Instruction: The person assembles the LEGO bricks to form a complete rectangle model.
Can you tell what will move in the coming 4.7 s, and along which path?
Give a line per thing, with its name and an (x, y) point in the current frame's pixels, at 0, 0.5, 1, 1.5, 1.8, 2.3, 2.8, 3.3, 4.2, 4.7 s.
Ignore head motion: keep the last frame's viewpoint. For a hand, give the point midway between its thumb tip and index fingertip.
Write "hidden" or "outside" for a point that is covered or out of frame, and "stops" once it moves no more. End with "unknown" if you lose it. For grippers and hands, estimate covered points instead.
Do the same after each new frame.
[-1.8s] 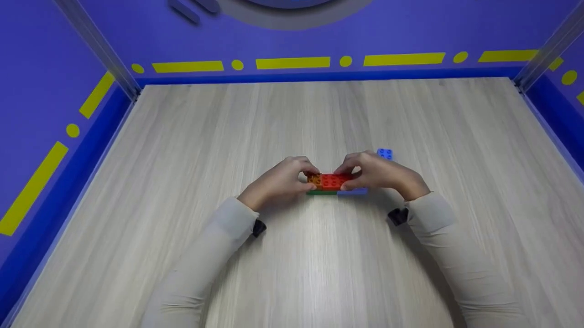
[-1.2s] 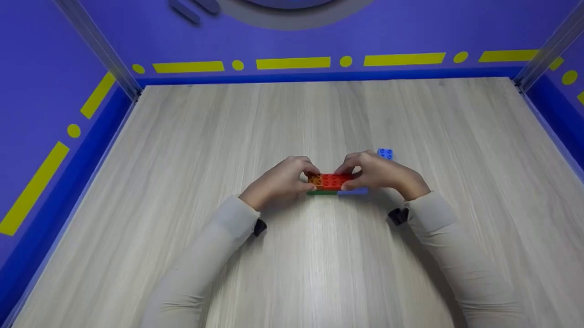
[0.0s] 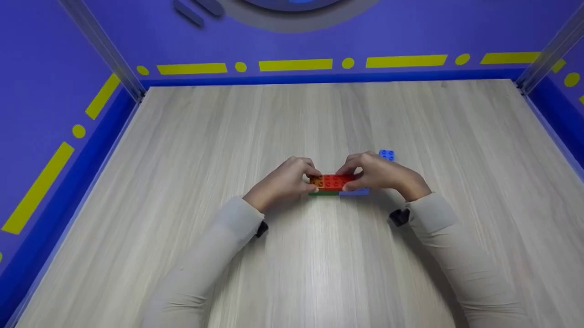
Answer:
right hand: (343, 188) (344, 187) (344, 188) (346, 187) (349, 185) (359, 177) (376, 166) (383, 161) (389, 161) (390, 161)

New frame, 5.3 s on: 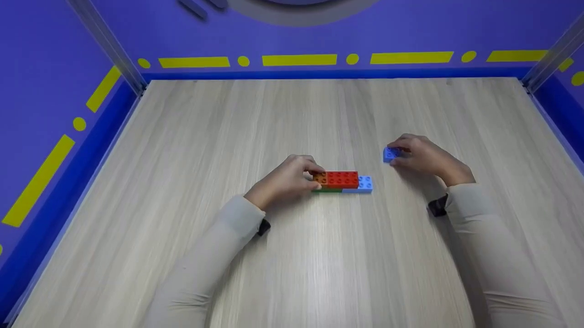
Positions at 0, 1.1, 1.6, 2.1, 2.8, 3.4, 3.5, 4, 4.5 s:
small blue square LEGO brick: (391, 155) (391, 155) (388, 157) (382, 159) (377, 163) (374, 167) (373, 168) (369, 172) (367, 175)
right hand: (394, 158) (393, 160) (392, 161) (386, 162) (381, 168) (377, 173) (376, 174) (372, 177) (370, 180)

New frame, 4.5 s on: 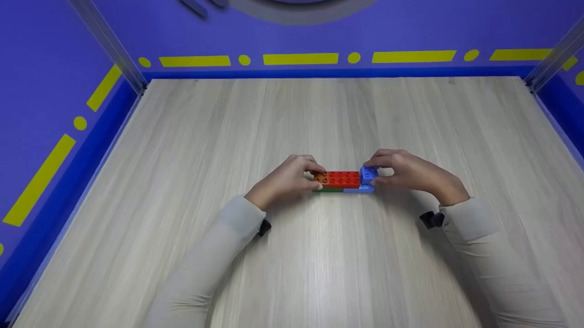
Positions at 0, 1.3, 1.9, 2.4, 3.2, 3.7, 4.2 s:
multicolored LEGO brick assembly: (344, 181) (345, 182) (344, 182) (345, 181) (343, 166) (342, 153) (341, 149)
small blue square LEGO brick: (369, 175) (367, 178) (367, 178) (367, 178) (367, 161) (364, 148) (361, 143)
left hand: (328, 184) (328, 183) (328, 183) (328, 183) (326, 163) (322, 148) (320, 147)
right hand: (371, 180) (370, 184) (370, 185) (370, 184) (368, 164) (366, 148) (365, 144)

